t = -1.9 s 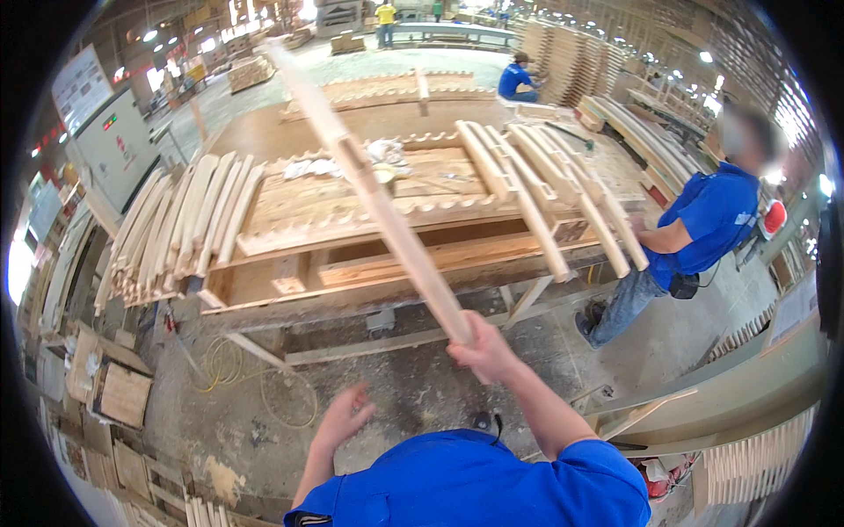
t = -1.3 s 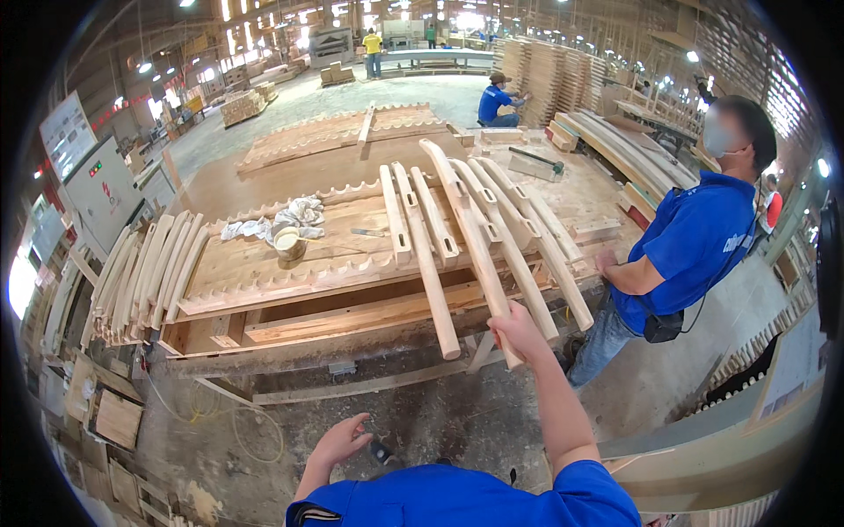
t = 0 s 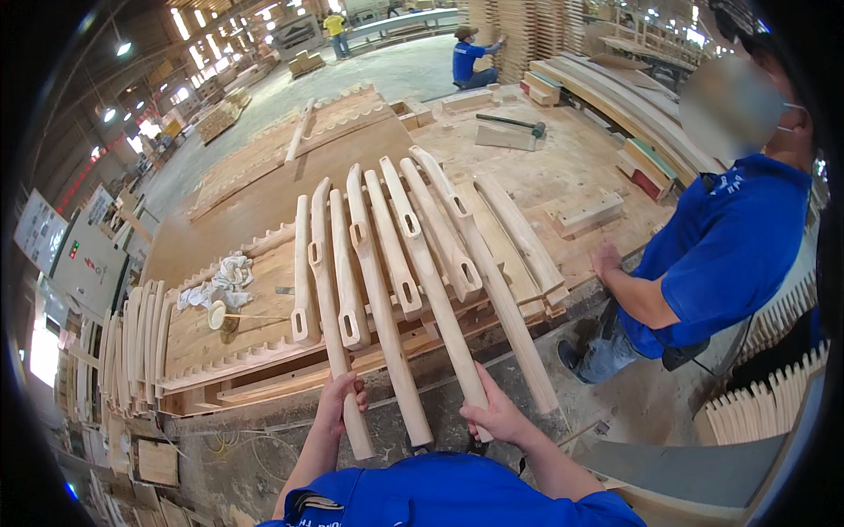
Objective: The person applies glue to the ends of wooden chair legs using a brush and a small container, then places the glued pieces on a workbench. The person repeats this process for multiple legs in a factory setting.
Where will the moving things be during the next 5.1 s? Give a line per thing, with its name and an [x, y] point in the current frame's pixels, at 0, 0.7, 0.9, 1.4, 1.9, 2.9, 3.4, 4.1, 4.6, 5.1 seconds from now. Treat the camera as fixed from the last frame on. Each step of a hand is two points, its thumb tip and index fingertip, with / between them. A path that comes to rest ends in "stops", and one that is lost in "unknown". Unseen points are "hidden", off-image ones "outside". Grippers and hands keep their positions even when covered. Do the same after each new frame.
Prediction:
long wooden chair leg: [327, 306] [330, 324] [333, 324] [327, 331] [329, 318] stops
small glue cup with flap: [222, 316] [222, 316] [222, 316] [222, 316] [222, 316] [249, 313] [227, 298] [359, 325] [416, 305] [431, 265]
thin wooden glue brush: [260, 318] [260, 318] [260, 318] [260, 318] [260, 318] [269, 326] [471, 463] [611, 399] [490, 277] [481, 207]
left hand: [352, 375]/[351, 362] [356, 381]/[356, 370] [362, 382]/[359, 377] [359, 377]/[358, 368] [205, 324]/[209, 317] [227, 291]/[228, 293] [206, 291]/[214, 288] [319, 312]/[351, 299] [378, 294]/[406, 284] [392, 261]/[415, 251]
right hand: [465, 413]/[473, 364] [525, 379]/[539, 329] [529, 378]/[542, 336] [538, 372]/[547, 332] [329, 378]/[322, 366] [272, 313]/[272, 292] [473, 440]/[480, 422] [610, 395]/[613, 383] [470, 282]/[475, 280] [476, 203]/[476, 210]

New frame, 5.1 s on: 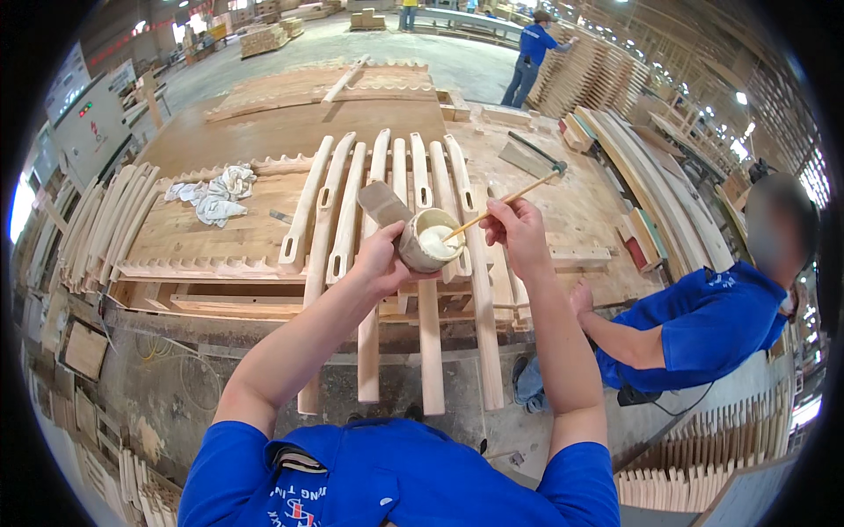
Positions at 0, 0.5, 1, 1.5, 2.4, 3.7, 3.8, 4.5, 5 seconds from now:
small glue cup with flap: [431, 240] [444, 213] [431, 225] [366, 257] [353, 277] [408, 260] [416, 259] [392, 269] [375, 275]
thin wooden glue brush: [501, 204] [506, 199] [514, 181] [497, 165] [469, 165] [480, 229] [481, 232] [512, 229] [492, 225]
left hand: [399, 222]/[421, 222] [413, 202]/[432, 199] [402, 213]/[421, 209] [337, 255]/[361, 241] [326, 275]/[350, 261] [374, 253]/[398, 244] [380, 251]/[404, 243] [359, 265]/[383, 253] [348, 273]/[371, 258]
right hand: [496, 200]/[494, 206] [514, 191]/[512, 198] [523, 171]/[520, 180] [489, 162]/[494, 172] [463, 167]/[468, 167] [496, 217]/[493, 223] [493, 220]/[493, 232] [497, 227]/[502, 233] [482, 226]/[491, 235]

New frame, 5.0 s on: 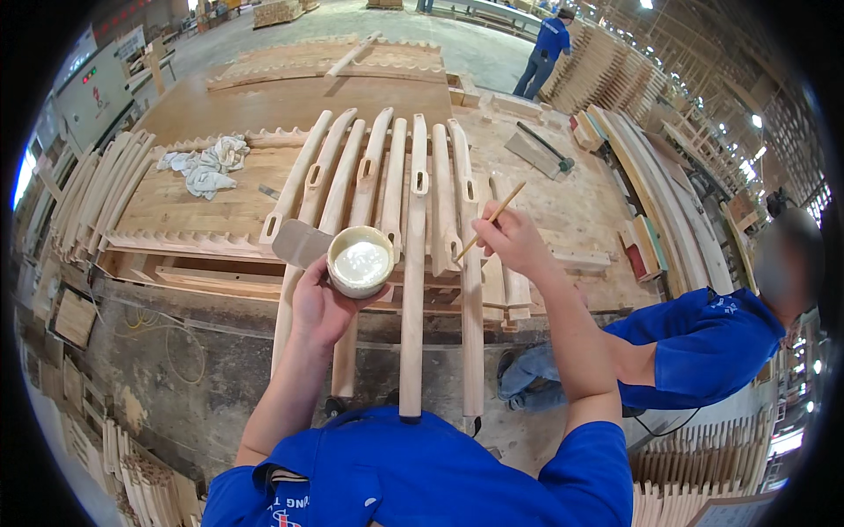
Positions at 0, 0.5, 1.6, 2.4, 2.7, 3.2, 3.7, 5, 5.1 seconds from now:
small glue cup with flap: [360, 262] [370, 264] hidden [392, 228] [396, 204] [376, 218] [430, 323] [361, 256] [361, 252]
thin wooden glue brush: [491, 220] [495, 215] [446, 219] [471, 196] [468, 187] [491, 152] [440, 149] [462, 174] [454, 178]
right hand: [480, 219]/[489, 230] [482, 219]/[490, 228] [450, 221]/[456, 217] [480, 181]/[478, 186] [482, 178]/[479, 185] [491, 142]/[490, 149] [433, 151]/[438, 151] [459, 163]/[460, 174] [449, 168]/[451, 179]

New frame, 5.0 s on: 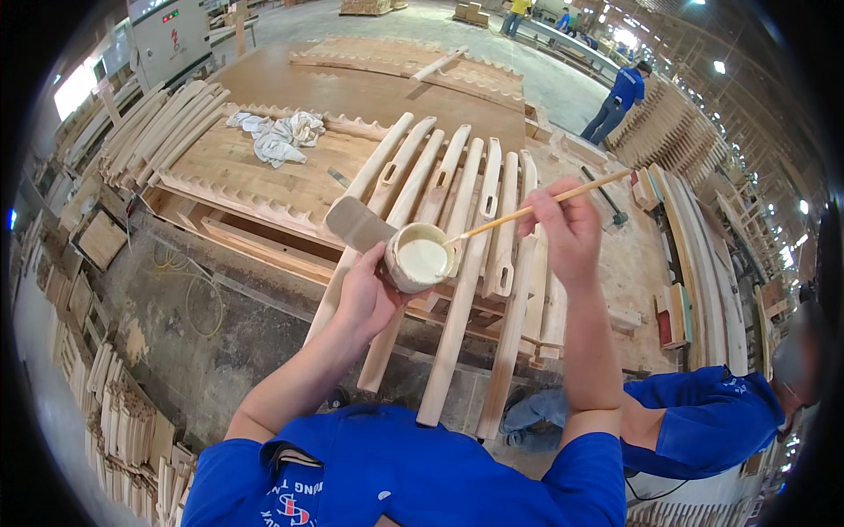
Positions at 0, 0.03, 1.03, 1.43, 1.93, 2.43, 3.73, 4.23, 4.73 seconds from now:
small glue cup with flap: [419, 258] [420, 255] [424, 251] [418, 256] [372, 248] [358, 247] [383, 192] [391, 188] [347, 227]
thin wooden glue brush: [538, 206] [530, 208] [497, 239] [506, 236] [496, 227] [483, 217] [454, 204] [492, 178] [474, 156]
left hand: [382, 244]/[410, 241] [383, 242]/[412, 239] [387, 241]/[416, 234] [382, 246]/[410, 238] [339, 244]/[366, 231] [326, 246]/[352, 233] [353, 176]/[382, 175] [363, 173]/[390, 172] [322, 206]/[353, 207]
right hand: [538, 195]/[536, 205] [528, 197]/[527, 207] [515, 226]/[512, 235] [524, 223]/[524, 232] [481, 227]/[491, 236] [470, 220]/[485, 227] [473, 196]/[470, 201] [507, 168]/[503, 178] [466, 148]/[475, 157]

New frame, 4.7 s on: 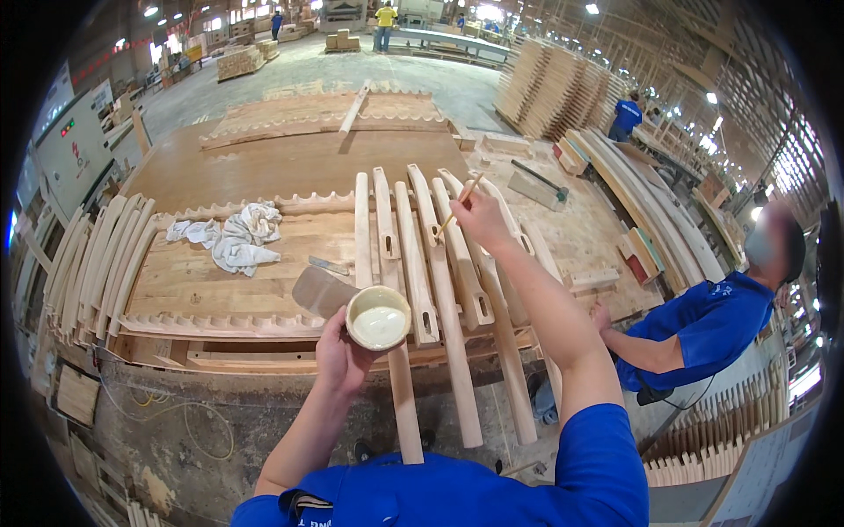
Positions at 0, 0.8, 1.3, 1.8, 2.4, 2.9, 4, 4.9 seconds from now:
small glue cup with flap: [377, 320] [354, 322] [366, 307] [379, 305] [351, 307] [329, 311] [333, 308] [347, 268]
thin wooden glue brush: [459, 206] [445, 199] [433, 264] [452, 286] [489, 288] [446, 280] [444, 303] [423, 245]
left hand: [343, 310]/[372, 298] [321, 315]/[347, 301] [328, 304]/[350, 288] [342, 303]/[367, 288] [317, 308]/[342, 291] [299, 313]/[319, 295] [299, 308]/[321, 291] [311, 269]/[333, 253]
right hand: [450, 201]/[459, 206] [440, 200]/[447, 196] [431, 253]/[436, 264] [469, 271]/[471, 281] [486, 281]/[490, 286] [436, 284]/[450, 290] [438, 303]/[438, 296] [442, 233]/[441, 240]

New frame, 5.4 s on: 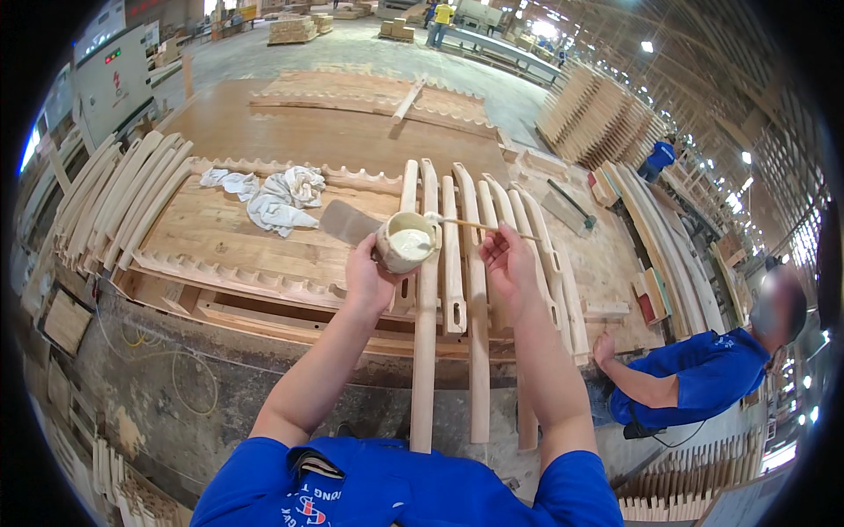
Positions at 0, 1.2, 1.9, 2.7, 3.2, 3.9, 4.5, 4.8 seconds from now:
small glue cup with flap: [406, 242] [390, 315] [364, 290] [382, 281] [388, 330] [388, 328] [381, 330] [362, 321]
thin wooden glue brush: [484, 227] [455, 195] [453, 244] [445, 273] [468, 253] [440, 260] [439, 247] [453, 250]
left hand: [371, 236]/[394, 227] [361, 299]/[388, 294] [327, 285]/[337, 274] [341, 276]/[367, 265] [359, 305]/[378, 305] [362, 304]/[387, 305] [355, 307]/[383, 307] [335, 301]/[363, 297]
right hand: [503, 221]/[498, 228] [445, 195]/[453, 201] [447, 234]/[450, 246] [468, 260]/[465, 272] [467, 244]/[470, 254] [430, 255]/[438, 263] [432, 252]/[443, 253] [454, 258]/[448, 255]

